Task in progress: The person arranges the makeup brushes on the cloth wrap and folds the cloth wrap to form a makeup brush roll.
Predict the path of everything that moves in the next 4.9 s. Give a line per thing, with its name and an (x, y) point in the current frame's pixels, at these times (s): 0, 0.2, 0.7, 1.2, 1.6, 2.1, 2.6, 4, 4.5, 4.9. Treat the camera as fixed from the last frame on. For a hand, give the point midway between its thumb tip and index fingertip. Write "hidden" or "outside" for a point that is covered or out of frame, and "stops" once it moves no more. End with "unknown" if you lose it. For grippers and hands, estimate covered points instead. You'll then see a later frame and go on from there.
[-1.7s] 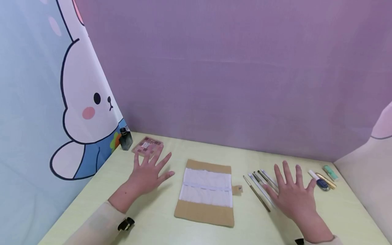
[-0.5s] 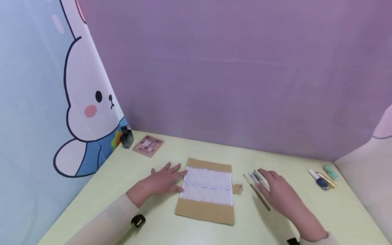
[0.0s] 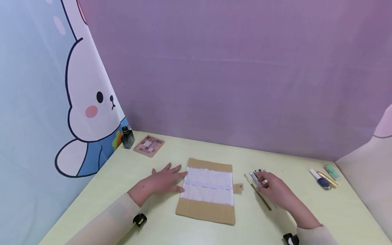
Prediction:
gold-handled makeup brush: (258, 193) (258, 193) (258, 193) (257, 193) (257, 192) (257, 191) (255, 188) (220, 168) (208, 167) (199, 164)
right hand: (255, 181) (253, 182) (252, 183) (250, 187) (249, 185) (250, 185) (248, 180) (220, 161) (209, 160) (201, 158)

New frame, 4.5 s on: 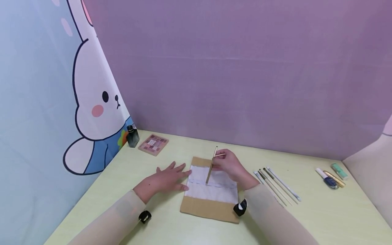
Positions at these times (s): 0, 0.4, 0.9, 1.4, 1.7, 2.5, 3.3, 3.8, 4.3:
gold-handled makeup brush: (212, 165) (203, 163) (198, 163) (196, 169) (195, 174) (192, 182) stops
right hand: (213, 158) (205, 157) (201, 157) (198, 158) (195, 162) (192, 173) (195, 172) (213, 161) (242, 158)

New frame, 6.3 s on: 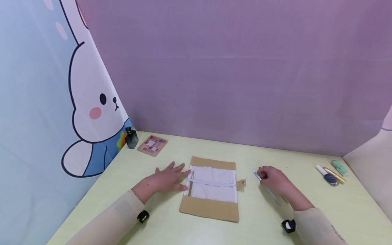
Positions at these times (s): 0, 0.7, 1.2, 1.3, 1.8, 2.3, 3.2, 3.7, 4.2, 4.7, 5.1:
white makeup brush: (268, 188) (267, 188) (265, 186) (264, 185) (251, 176) (233, 164) (208, 161) (204, 161) (205, 160) (204, 164) (202, 169)
right hand: (259, 178) (257, 179) (257, 175) (256, 173) (247, 163) (230, 152) (209, 149) (206, 150) (208, 150) (205, 152) (203, 155)

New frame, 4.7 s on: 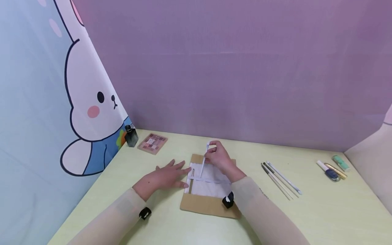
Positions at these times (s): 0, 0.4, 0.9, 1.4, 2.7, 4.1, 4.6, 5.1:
white makeup brush: (204, 161) (202, 166) (202, 171) (201, 175) (199, 182) stops
right hand: (205, 150) (203, 153) (202, 156) (202, 163) (203, 169) (264, 160) (269, 168) (268, 170)

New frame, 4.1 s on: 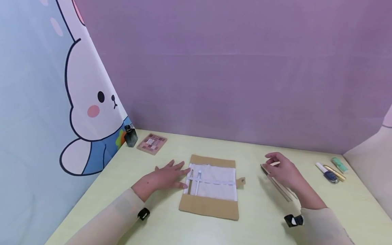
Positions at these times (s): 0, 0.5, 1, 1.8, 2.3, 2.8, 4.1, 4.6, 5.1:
beige makeup brush with dark pointed tip: (274, 183) (274, 183) (274, 183) (274, 185) (274, 186) (273, 184) (231, 157) (218, 158) (212, 162)
right hand: (263, 161) (269, 169) (267, 171) (264, 176) (263, 177) (263, 175) (231, 150) (219, 150) (212, 153)

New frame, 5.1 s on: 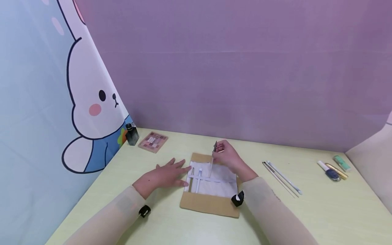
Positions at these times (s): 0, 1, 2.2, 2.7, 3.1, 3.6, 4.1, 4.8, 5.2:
beige makeup brush with dark pointed tip: (213, 160) (210, 173) (209, 182) stops
right hand: (213, 152) (209, 160) (217, 160) (234, 153) (255, 154) (269, 159) (272, 163) (269, 170) (268, 171)

